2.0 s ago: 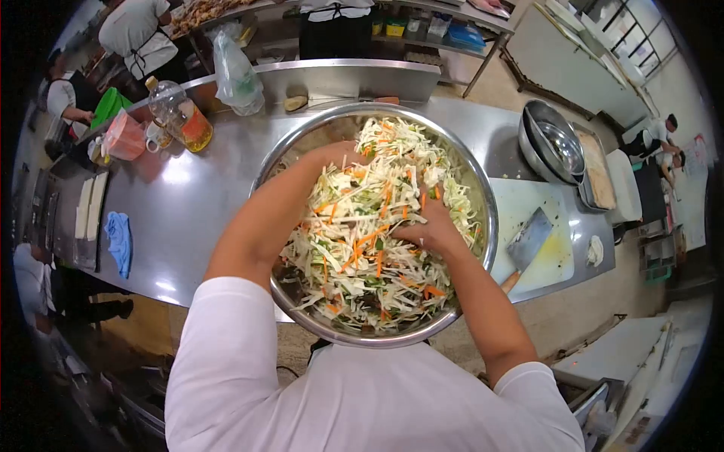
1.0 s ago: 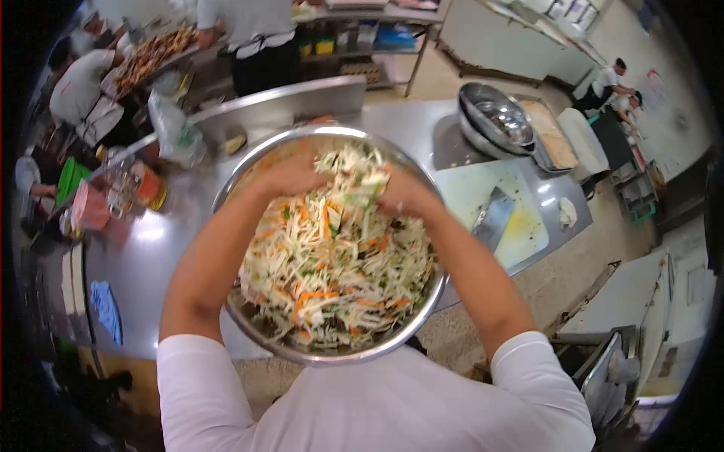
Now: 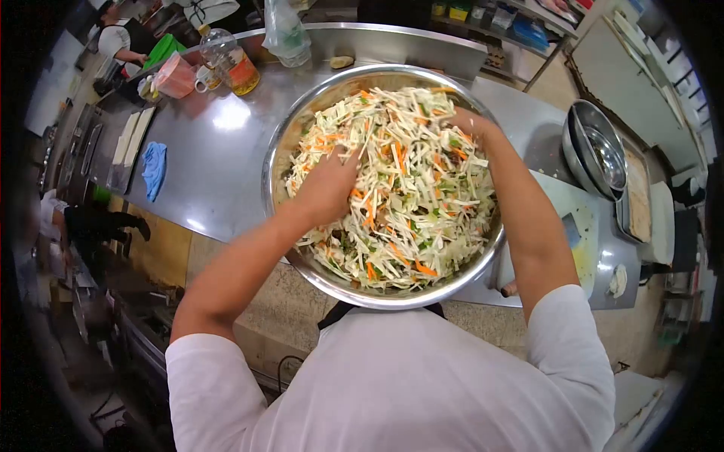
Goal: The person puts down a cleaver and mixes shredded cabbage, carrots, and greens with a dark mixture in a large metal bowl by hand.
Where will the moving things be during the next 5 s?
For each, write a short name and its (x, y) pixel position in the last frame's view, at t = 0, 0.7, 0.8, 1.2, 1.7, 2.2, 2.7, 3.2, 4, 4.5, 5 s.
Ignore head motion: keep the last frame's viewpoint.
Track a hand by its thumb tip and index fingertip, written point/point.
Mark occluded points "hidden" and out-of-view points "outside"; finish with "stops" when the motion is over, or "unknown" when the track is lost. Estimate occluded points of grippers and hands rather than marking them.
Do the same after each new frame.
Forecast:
shredded cabbage and carrot mix: (390, 186) (397, 187) (391, 187) (386, 187) (384, 191) (385, 188) (385, 185) (384, 199) (381, 183) (375, 196) (380, 184)
left hand: (343, 194)/(355, 146) (355, 214)/(366, 149) (338, 231)/(351, 171) (337, 213)/(347, 168) (321, 207)/(338, 147) (340, 214)/(351, 140) (344, 212)/(344, 145) (352, 171)/(353, 81) (336, 198)/(343, 145) (342, 177)/(351, 105) (347, 227)/(326, 152)
right hand: (439, 115)/(446, 112) (447, 113)/(447, 114) (439, 128)/(440, 133) (425, 133)/(424, 143) (400, 119)/(411, 105) (466, 152)/(470, 161) (457, 139)/(453, 146) (400, 110)/(410, 118) (440, 170)/(428, 179) (405, 103)/(408, 110) (451, 153)/(453, 163)

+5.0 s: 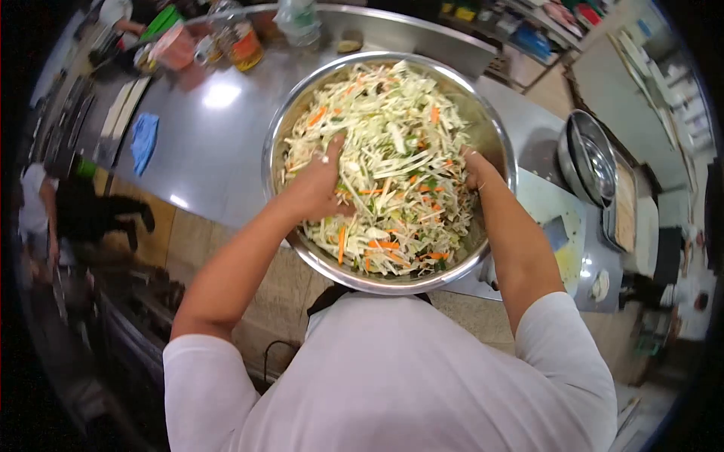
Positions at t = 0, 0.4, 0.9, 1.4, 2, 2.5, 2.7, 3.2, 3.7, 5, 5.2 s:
shredded cabbage and carrot mix: (382, 169) (384, 168) (392, 171) (384, 185) (379, 199) (381, 222) (376, 211) (387, 181) (373, 193) (387, 172) (384, 169)
left hand: (350, 210)/(335, 132) (348, 195)/(342, 128) (369, 168)/(363, 117) (368, 214)/(315, 150) (371, 195)/(369, 183) (377, 204)/(368, 185) (377, 216)/(332, 143) (372, 183)/(357, 138) (368, 174)/(347, 99) (370, 162)/(378, 99) (351, 192)/(354, 138)
right hand: (452, 146)/(452, 157) (437, 125)/(430, 133) (454, 95)/(444, 104) (431, 190)/(411, 139) (429, 131)/(414, 91) (447, 118)/(434, 106) (459, 116)/(445, 84) (410, 144)/(404, 118) (429, 210)/(429, 121) (433, 110)/(443, 85) (418, 122)/(437, 123)

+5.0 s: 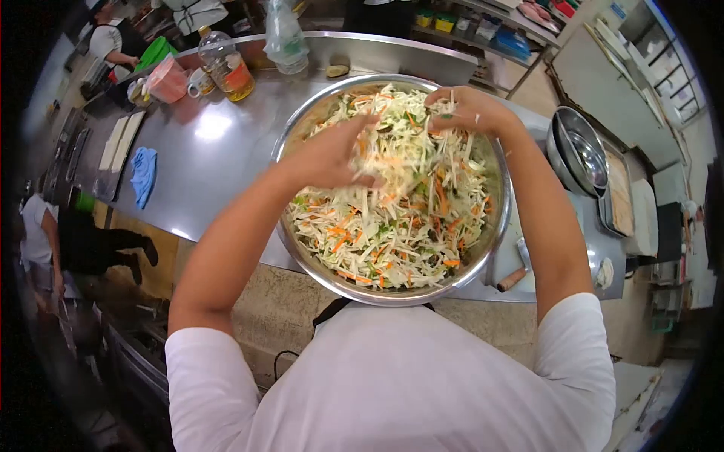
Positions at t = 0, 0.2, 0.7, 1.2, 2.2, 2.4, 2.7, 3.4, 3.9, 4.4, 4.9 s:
left hand: (374, 182)/(376, 122) (356, 212)/(354, 160) (395, 149)/(383, 119) (344, 152)/(347, 145) (363, 155)/(362, 161) (353, 171)/(357, 163) (375, 147)/(361, 143) (376, 119)/(373, 133) (416, 139)/(400, 127) (402, 114)/(392, 121) (408, 113)/(401, 122)
right hand: (428, 128)/(433, 102) (412, 139)/(430, 138) (450, 155)/(448, 117) (409, 208)/(436, 149) (421, 209)/(440, 156) (412, 206)/(435, 152) (395, 183)/(420, 127) (401, 190)/(419, 138) (399, 158)/(424, 109) (421, 207)/(432, 167) (415, 180)/(426, 144)

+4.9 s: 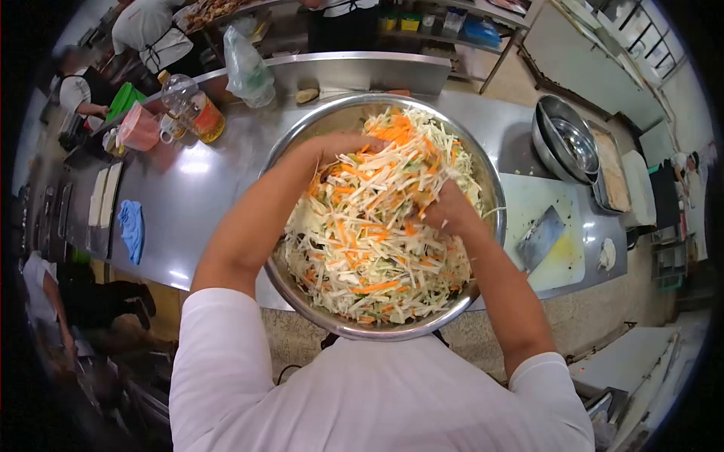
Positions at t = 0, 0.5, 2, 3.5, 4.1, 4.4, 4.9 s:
shredded cabbage and carrot mix: (382, 217) (389, 230) (379, 222) (381, 223) (375, 218) (383, 220) (379, 243)
left hand: (386, 140)/(380, 147) (379, 251)/(374, 205) (350, 288)/(333, 237) (336, 276)/(319, 219) (333, 252)/(320, 201) (326, 226)/(311, 177) (338, 219)/(342, 163)
right hand: (403, 212)/(409, 171) (416, 152)/(399, 127) (406, 137)/(407, 140) (441, 183)/(436, 183) (417, 158)/(406, 167) (418, 140)/(405, 144) (364, 217)/(370, 176)

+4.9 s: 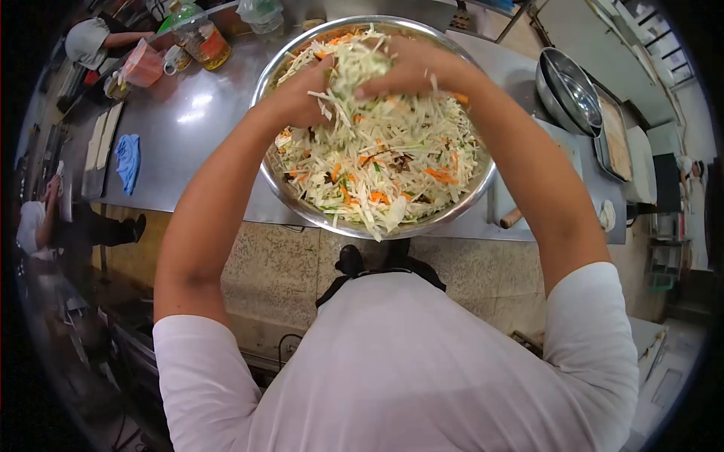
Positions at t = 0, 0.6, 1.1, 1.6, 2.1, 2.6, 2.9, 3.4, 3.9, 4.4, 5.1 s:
shredded cabbage and carrot mix: (376, 133) (364, 131) (377, 129) (385, 124) (375, 123) (367, 118) (372, 120) (369, 119) (364, 132) (374, 127) (373, 126)
left hand: (336, 110)/(344, 57) (310, 170)/(333, 108) (349, 148)/(358, 94) (316, 163)/(324, 109) (311, 164)/(318, 121) (343, 134)/(344, 98) (350, 66)/(341, 41) (371, 117)/(381, 95) (345, 145)/(356, 134) (339, 132)/(363, 111) (370, 93)/(364, 53)
right hand: (362, 92)/(370, 69) (407, 188)/(384, 126) (402, 88)/(389, 56) (431, 118)/(416, 78) (386, 130)/(375, 87) (381, 95)/(372, 55) (376, 120)/(395, 52) (418, 63)/(407, 37) (334, 73)/(350, 67) (402, 128)/(396, 102) (376, 120)/(374, 43)

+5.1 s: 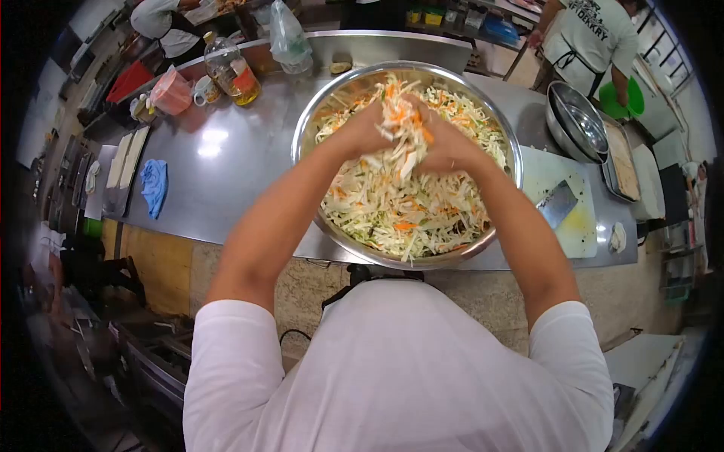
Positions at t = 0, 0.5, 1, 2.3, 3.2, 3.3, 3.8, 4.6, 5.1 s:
left hand: (404, 139)/(397, 101) (376, 230)/(387, 192) (354, 178)/(365, 145) (376, 221)/(386, 181) (407, 135)/(396, 107) (392, 129)/(382, 105) (366, 176)/(364, 140) (354, 151)/(354, 123) (299, 144)/(293, 129)
right hand: (411, 164)/(408, 93) (432, 224)/(430, 183) (444, 202)/(448, 173) (415, 188)/(422, 147) (432, 118)/(433, 95) (439, 130)/(439, 100) (469, 202)/(463, 165) (469, 120)/(469, 107) (513, 149)/(513, 144)

